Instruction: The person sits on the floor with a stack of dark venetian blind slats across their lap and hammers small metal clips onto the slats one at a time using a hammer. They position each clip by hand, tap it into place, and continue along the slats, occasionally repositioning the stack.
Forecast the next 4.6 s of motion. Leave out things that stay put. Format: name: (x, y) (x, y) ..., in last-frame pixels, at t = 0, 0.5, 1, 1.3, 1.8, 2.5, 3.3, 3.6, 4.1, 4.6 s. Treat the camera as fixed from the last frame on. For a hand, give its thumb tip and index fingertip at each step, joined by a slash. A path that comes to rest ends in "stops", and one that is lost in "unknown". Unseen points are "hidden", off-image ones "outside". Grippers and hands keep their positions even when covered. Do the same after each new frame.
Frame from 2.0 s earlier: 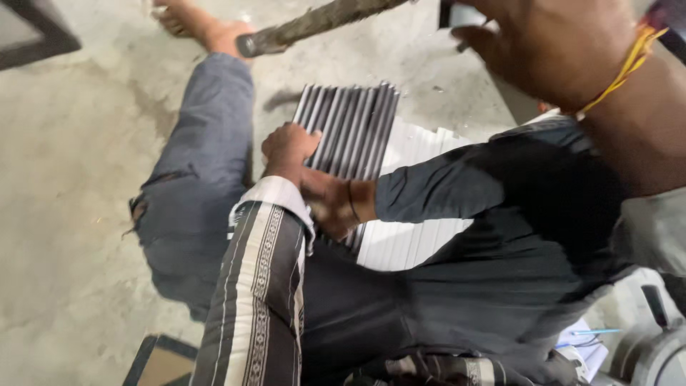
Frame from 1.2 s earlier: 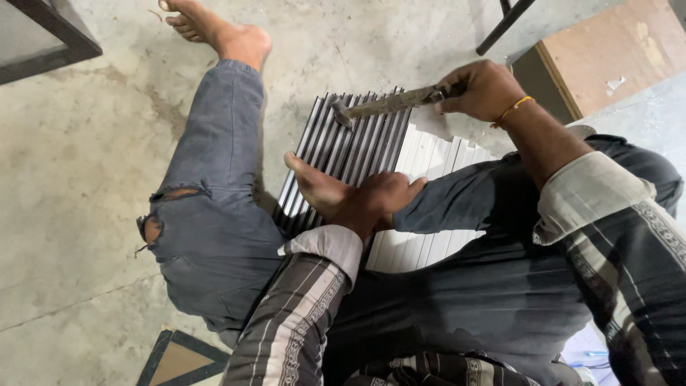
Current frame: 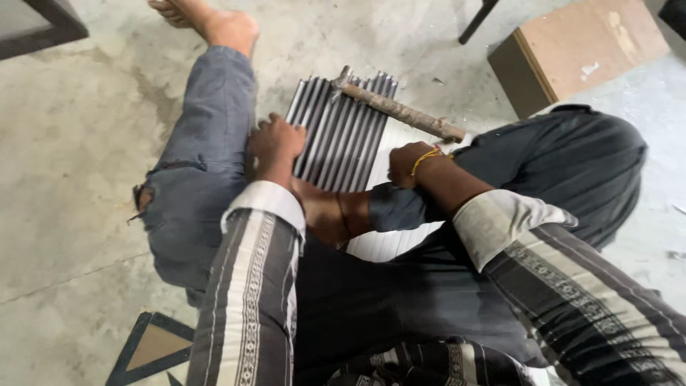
wooden-handled hammer: (394, 109) (394, 109) (394, 109) (394, 109) (385, 117) (395, 46) (367, 63) (362, 71) (357, 105) (362, 86)
small metal clip piece with black body: hidden hidden (377, 108) (362, 103) (289, 99) (299, 98) (300, 94) (301, 94) (303, 99) (306, 95)
left hand: (300, 124)/(277, 118) (290, 134)/(278, 138) (296, 105)/(289, 103) (368, 111)/(357, 87) (297, 102)/(285, 96) (307, 97)/(297, 97) (307, 93)/(299, 89) stops
right hand: (391, 177)/(403, 172) (384, 184)/(391, 176) (381, 103)/(370, 101) (373, 100)/(367, 98) (387, 124)/(398, 108) (390, 44)/(402, 42) (374, 57)/(383, 59) (367, 67)/(374, 56) (359, 104)/(371, 96) (362, 87)/(371, 78)

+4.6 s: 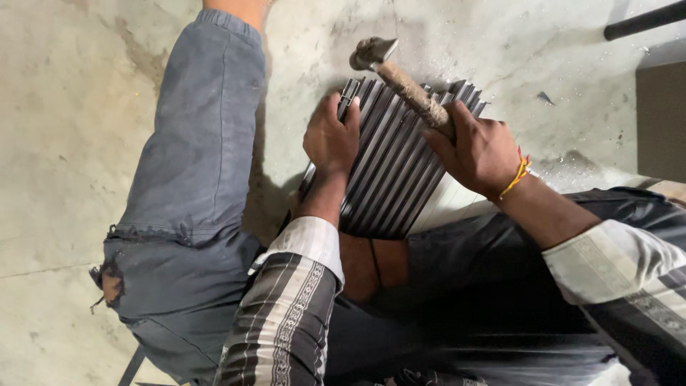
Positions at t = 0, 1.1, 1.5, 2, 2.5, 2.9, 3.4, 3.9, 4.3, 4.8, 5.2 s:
wooden-handled hammer: (428, 108) (442, 97) (440, 103) (438, 106) (427, 128) (430, 118) (461, 94) (463, 94) (452, 103) (446, 113) (445, 105)
small metal clip piece with black body: (347, 101) (353, 101) (354, 99) (354, 99) (349, 105) (355, 97) (353, 87) (361, 106) stops
left hand: (354, 101)/(338, 95) (363, 102)/(348, 96) (364, 101)/(351, 95) (364, 101)/(350, 94) (362, 100)/(347, 90) (365, 99)/(349, 92) (363, 89)/(348, 88) (373, 106)/(355, 97) stops
right hand: (427, 135)/(444, 119) (440, 118)/(452, 122) (437, 124)/(454, 121) (434, 133)/(457, 110) (424, 146)/(444, 136) (424, 137)/(447, 127) (457, 115)/(472, 115) (460, 110)/(471, 117) (448, 122)/(465, 126) (444, 136)/(465, 129) (450, 136)/(467, 118)

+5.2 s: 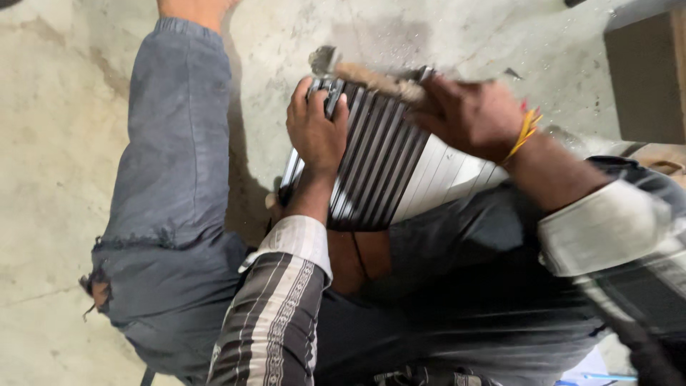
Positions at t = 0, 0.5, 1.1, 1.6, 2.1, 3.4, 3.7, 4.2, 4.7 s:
wooden-handled hammer: (405, 90) (409, 101) (426, 86) (436, 68) (435, 76) (421, 102) (423, 98) (448, 73) (447, 69)
left hand: (343, 100)/(327, 93) (342, 97)/(325, 92) (341, 98)/(326, 93) (354, 100)/(337, 96) (353, 106)/(337, 98) (352, 105)/(335, 97) (353, 103)/(336, 96) (353, 100)/(338, 94) (345, 112)/(328, 107)
right hand: (410, 120)/(426, 101) (410, 122)/(432, 109) (422, 110)/(440, 89) (432, 93)/(451, 82) (430, 100)/(449, 87) (422, 123)/(439, 104) (422, 119)/(442, 102) (442, 95)/(467, 86) (440, 93)/(460, 79)

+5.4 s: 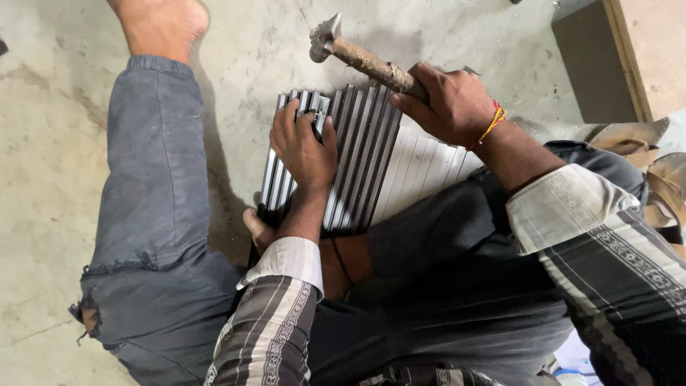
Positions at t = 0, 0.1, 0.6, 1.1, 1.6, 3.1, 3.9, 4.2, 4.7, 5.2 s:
wooden-handled hammer: (399, 80) (397, 80) (396, 85) (394, 96) (392, 108) (420, 63) (420, 65) (415, 66) (437, 78) (438, 64)
right hand: (394, 100)/(417, 94) (393, 100)/(418, 98) (393, 105)/(417, 101) (391, 116)/(416, 106) (391, 129)/(416, 112) (408, 88)/(440, 81) (406, 89)/(433, 79) (403, 88)/(429, 80) (435, 96)/(456, 79) (435, 83)/(458, 70)

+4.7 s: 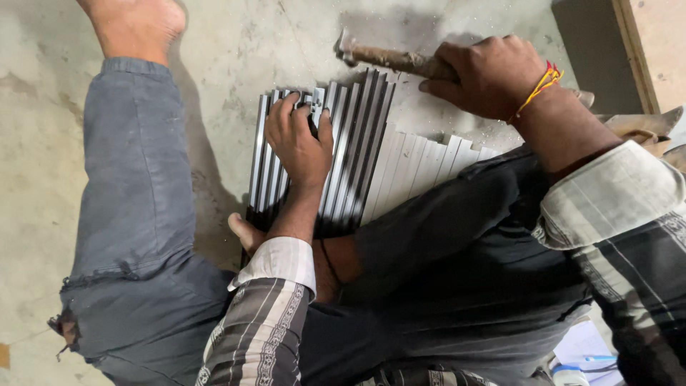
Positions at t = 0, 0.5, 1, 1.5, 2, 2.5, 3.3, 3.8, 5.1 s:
wooden-handled hammer: (427, 66) (427, 52) (409, 67) (397, 96) (401, 86) (414, 59) (413, 62) (401, 63) (411, 84)
right hand: (425, 87)/(448, 67) (424, 73)/(450, 57) (410, 91)/(433, 70) (398, 118)/(417, 96) (397, 111)/(419, 89) (407, 87)/(427, 67) (402, 87)/(423, 66) (398, 91)/(427, 82) (411, 107)/(440, 91)

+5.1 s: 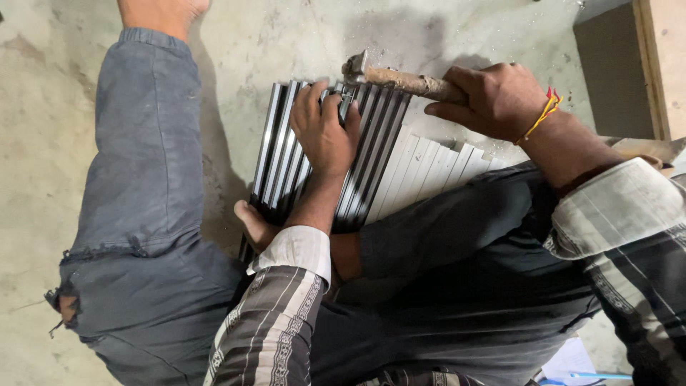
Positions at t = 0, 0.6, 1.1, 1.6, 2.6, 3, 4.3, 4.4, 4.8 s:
wooden-handled hammer: (433, 87) (436, 96) (440, 70) (444, 62) (427, 70) (424, 71) (438, 94) (443, 87) (446, 77)
right hand: (431, 109)/(460, 96) (425, 119)/(443, 98) (429, 95)/(449, 70) (431, 88)/(456, 74) (421, 96)/(446, 84) (420, 99)/(443, 83) (433, 115)/(457, 95) (432, 111)/(452, 88) (433, 101)/(457, 85)

